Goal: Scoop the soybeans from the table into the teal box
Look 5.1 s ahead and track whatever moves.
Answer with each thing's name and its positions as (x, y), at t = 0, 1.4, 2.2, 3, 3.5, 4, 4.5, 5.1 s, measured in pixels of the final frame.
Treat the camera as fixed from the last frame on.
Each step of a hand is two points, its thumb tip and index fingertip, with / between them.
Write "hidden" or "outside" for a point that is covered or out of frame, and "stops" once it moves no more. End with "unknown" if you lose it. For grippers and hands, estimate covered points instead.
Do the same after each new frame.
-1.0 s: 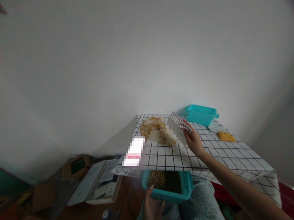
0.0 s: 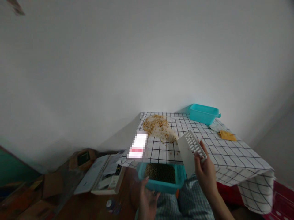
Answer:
white slotted plastic scraper: (191, 152) (175, 142) (175, 153) (163, 152) (177, 170) (190, 156) (189, 142) (184, 135)
right hand: (196, 154)/(200, 140) (180, 140)/(176, 135) (183, 150)/(176, 145) (171, 154)/(162, 150) (190, 188)/(174, 180) (198, 174)/(186, 167) (199, 156)/(186, 149) (187, 140)/(182, 133)

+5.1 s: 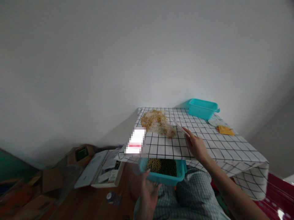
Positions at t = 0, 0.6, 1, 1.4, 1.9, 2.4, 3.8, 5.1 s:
white slotted plastic scraper: (182, 130) (182, 127) (181, 132) (184, 133) (185, 141) (182, 137) (183, 139) (185, 145)
right hand: (185, 135)/(181, 128) (187, 131)/(183, 124) (184, 134)/(180, 127) (189, 137)/(184, 130) (192, 145)/(185, 137) (190, 138)/(182, 135) (193, 139)/(185, 136) (196, 144)/(188, 141)

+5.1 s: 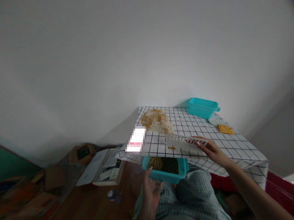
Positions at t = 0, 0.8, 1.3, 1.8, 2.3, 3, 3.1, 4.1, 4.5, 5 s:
white slotted plastic scraper: (185, 144) (186, 146) (188, 148) (189, 149) (193, 148) (191, 148) (192, 148) (186, 131) (191, 134) (190, 137)
right hand: (196, 143)/(188, 140) (197, 145)/(189, 141) (199, 147)/(191, 145) (201, 148)/(193, 144) (203, 145)/(195, 142) (202, 147)/(195, 143) (203, 146)/(195, 142) (197, 130)/(190, 128) (201, 133)/(194, 131) (201, 135)/(194, 133)

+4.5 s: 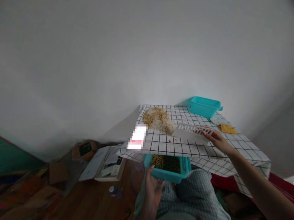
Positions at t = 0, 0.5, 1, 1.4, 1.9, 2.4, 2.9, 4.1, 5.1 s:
white slotted plastic scraper: (192, 133) (191, 136) (189, 138) (192, 139) (191, 143) (189, 151) (179, 131) (178, 125) (183, 131)
right hand: (202, 132)/(195, 130) (202, 134)/(195, 132) (200, 135)/(193, 134) (204, 136)/(197, 135) (202, 140)/(195, 139) (201, 146)/(194, 146) (186, 125)/(185, 129) (186, 119)/(183, 120) (193, 126)/(190, 128)

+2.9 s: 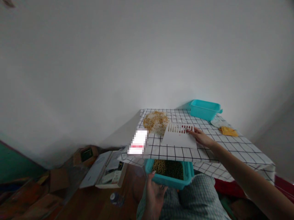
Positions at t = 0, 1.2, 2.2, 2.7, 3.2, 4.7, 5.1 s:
white slotted plastic scraper: (179, 135) (179, 129) (184, 135) (182, 138) (180, 140) (172, 136) (170, 140)
teal box with beans: (169, 172) (167, 172) (164, 172) stops
left hand: (154, 170)/(156, 167) (153, 171)/(154, 166) (150, 171)/(150, 167) stops
right hand: (186, 129)/(185, 132) (186, 122)/(183, 124) (193, 130)/(190, 131) (190, 133)/(188, 136) (188, 134)/(186, 136) (177, 130)/(177, 132) (174, 133)/(174, 135)

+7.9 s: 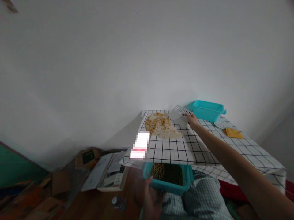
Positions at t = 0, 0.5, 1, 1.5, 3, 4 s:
white slotted plastic scraper: (180, 116) (176, 118) (178, 120) (177, 122) (192, 144) (191, 149)
teal box with beans: (168, 177) (166, 177) (168, 176) (172, 176) (174, 176) (171, 176)
left hand: (153, 176)/(154, 173) (151, 176)/(153, 173) (154, 176)/(155, 172) (158, 173)/(159, 168) (160, 173)/(161, 168) (157, 173)/(158, 169)
right hand: (183, 112)/(185, 112) (177, 114)/(179, 114) (180, 116)/(181, 116) (179, 119)/(178, 117) (195, 145)/(195, 134) (197, 151)/(195, 141)

